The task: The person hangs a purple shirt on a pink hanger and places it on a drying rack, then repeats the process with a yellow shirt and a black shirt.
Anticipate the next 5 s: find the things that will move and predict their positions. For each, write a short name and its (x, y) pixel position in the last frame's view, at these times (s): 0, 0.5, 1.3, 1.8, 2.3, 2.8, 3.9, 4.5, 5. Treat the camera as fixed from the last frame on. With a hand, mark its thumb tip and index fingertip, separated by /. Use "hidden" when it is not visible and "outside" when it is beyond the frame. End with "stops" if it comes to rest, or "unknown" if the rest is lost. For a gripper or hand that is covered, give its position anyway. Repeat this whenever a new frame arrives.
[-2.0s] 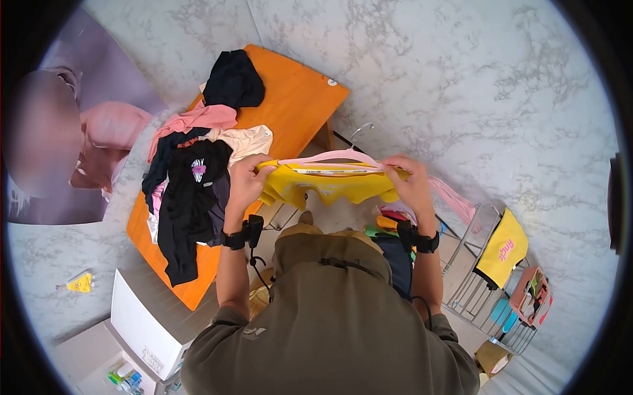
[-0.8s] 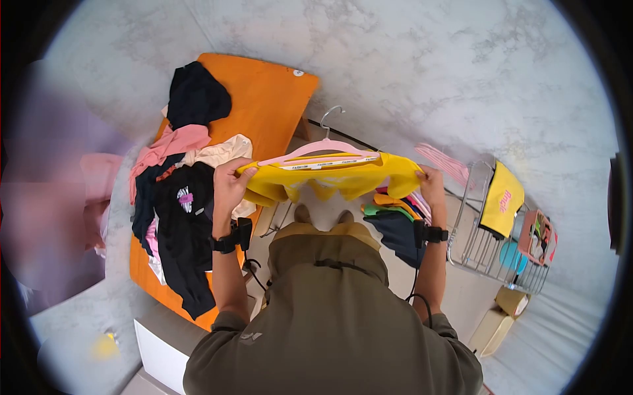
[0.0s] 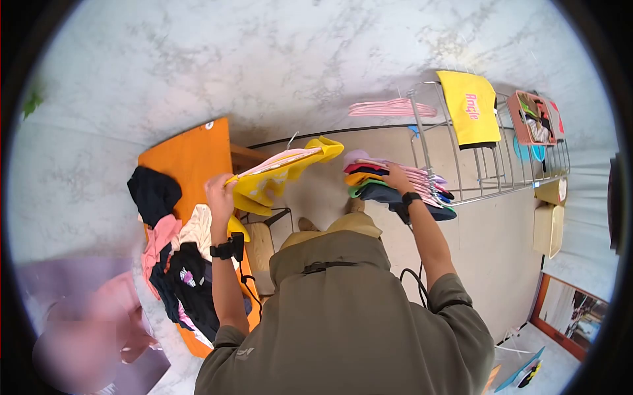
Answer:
yellow shirt on pink hanger: (282, 170) (339, 154) (379, 174) (391, 172) (348, 164) stops
pink hanger: hidden hidden hidden hidden hidden (395, 107) (351, 145) (334, 189) (236, 288)
left hand: (233, 181)/(230, 177) (327, 146)/(326, 142) (377, 162)/(378, 159) (381, 168)/(382, 168) (378, 180)/(383, 171) (284, 254)/(284, 254) (286, 235)/(277, 228) (333, 223)/(325, 213) (255, 302)/(249, 298)
right hand: (382, 179)/(384, 160) (387, 181)/(395, 175) (389, 189)/(392, 181) (415, 192)/(416, 181) (421, 153)/(418, 146) (393, 105)/(392, 107) (369, 133)/(364, 135) (324, 202)/(324, 207) (247, 284)/(245, 282)

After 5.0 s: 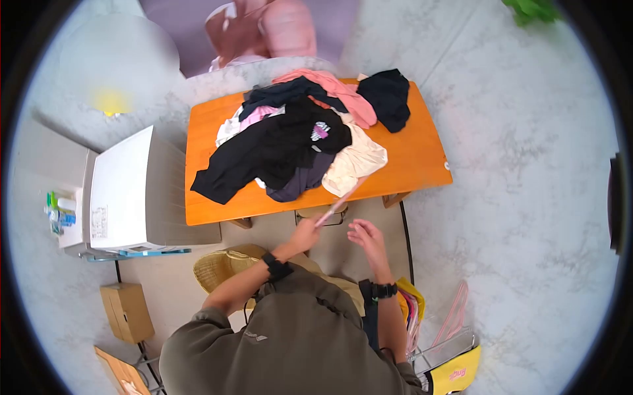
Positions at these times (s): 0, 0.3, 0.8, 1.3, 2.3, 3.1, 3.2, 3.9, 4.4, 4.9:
pink hanger: (338, 204) (259, 180) (228, 197) (238, 184) (292, 158) (283, 153) (286, 153) (316, 154) (328, 165) (330, 187)
black shirt with purple and white print: (321, 132) (321, 132) (321, 132) (319, 104) (327, 181) (331, 196) (327, 199) (301, 226) (306, 226) (307, 232)
left hand: (320, 225)/(325, 217) (249, 216)/(249, 213) (229, 236)/(229, 235) (236, 224)/(235, 221) (288, 192)/(282, 188) (296, 184)/(287, 180) (300, 187)/(290, 181) (301, 207)/(294, 196) (305, 210)/(301, 204) (306, 216)/(309, 211)
right hand: (359, 226)/(355, 221) (332, 173)/(333, 169) (311, 143)/(319, 142) (327, 87)/(331, 80) (347, 141)/(360, 133) (361, 186)/(361, 162) (351, 193)/(356, 177) (327, 244)/(325, 232) (310, 224)/(311, 208) (308, 229)/(313, 229)

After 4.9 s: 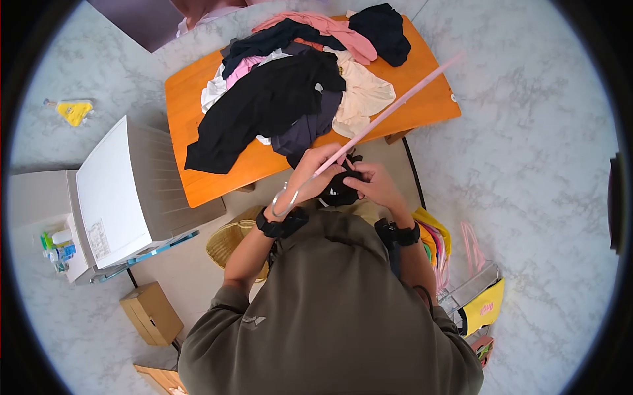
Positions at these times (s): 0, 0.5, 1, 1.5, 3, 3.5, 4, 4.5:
pink hanger: (366, 130) (369, 137) (362, 143) (359, 133) (282, 102) (286, 105) (310, 105) (310, 96)
black shirt with purple and white print: (341, 186) (345, 178) (349, 182) (358, 179) (350, 173) (341, 182) (350, 184) (349, 176)
left hand: (342, 168)/(345, 162) (343, 166)/(347, 162) (340, 174)/(344, 170) (336, 179)/(341, 167) (304, 164)/(294, 156) (306, 175)/(294, 163) (322, 173)/(307, 167) (310, 157)/(302, 154)
right hand: (344, 183)/(348, 181) (351, 181)/(353, 173) (360, 187)/(357, 176) (375, 198)/(365, 191) (396, 194)/(391, 189) (364, 196)/(379, 205) (374, 194)/(380, 195) (391, 184)/(385, 182)

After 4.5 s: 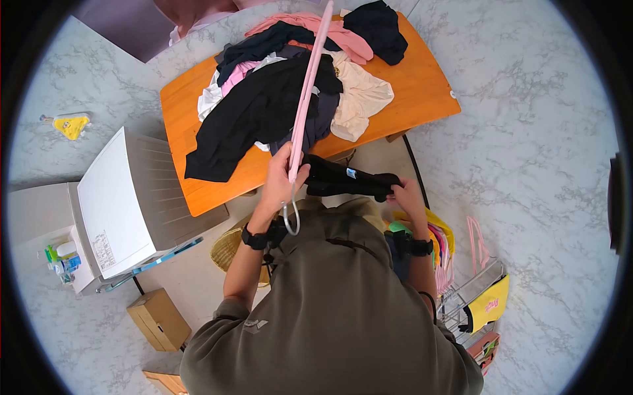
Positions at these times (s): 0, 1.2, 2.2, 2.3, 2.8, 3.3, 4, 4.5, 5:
pink hanger: (305, 104) (250, 107) (276, 104) (269, 103) (266, 103) (282, 103) (264, 106) (286, 105) (289, 100)
black shirt with purple and white print: (348, 182) (338, 174) (341, 177) (341, 176) (339, 180) (338, 184) (339, 173) (353, 166) (363, 157)
left hand: (308, 166)/(299, 164) (283, 160)/(274, 155) (289, 166)/(286, 157) (287, 164)/(282, 158) (295, 170)/(283, 163) (295, 166)/(288, 160) (280, 163)/(274, 157) (289, 166)/(288, 159) (302, 163)/(293, 160)
right hand: (392, 187)/(386, 185) (393, 175)/(391, 169) (398, 181)/(392, 168) (398, 183)/(390, 169) (385, 185)/(387, 179) (387, 181)/(386, 178) (409, 170)/(403, 167) (415, 150)/(413, 142) (416, 133)/(414, 118)

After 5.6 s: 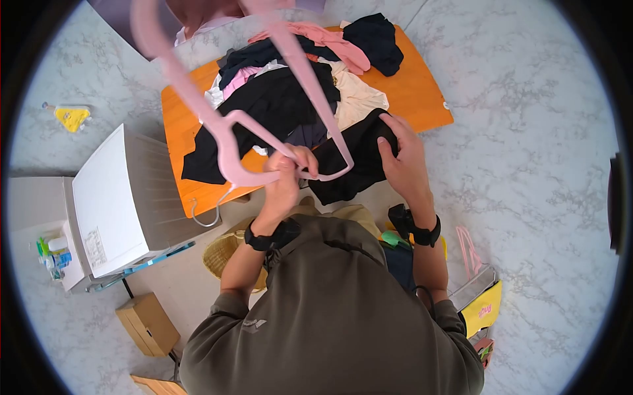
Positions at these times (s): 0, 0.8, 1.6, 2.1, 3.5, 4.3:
pink hanger: (257, 114) (359, 147) (354, 157) (352, 162) (368, 156) (356, 158)
black shirt with purple and white print: (356, 160) (369, 161) (363, 173) (353, 182) (353, 185) (340, 190)
left hand: (282, 159)/(303, 166) (340, 171)/(340, 172) (326, 181)/(314, 192) (319, 186)/(303, 195) (296, 178)/(307, 189) (309, 175)/(302, 180)
right hand: (384, 138)/(382, 116) (394, 143)/(393, 108) (425, 138)/(423, 114) (415, 145)/(413, 129) (466, 133)/(452, 131) (445, 140)/(432, 140)

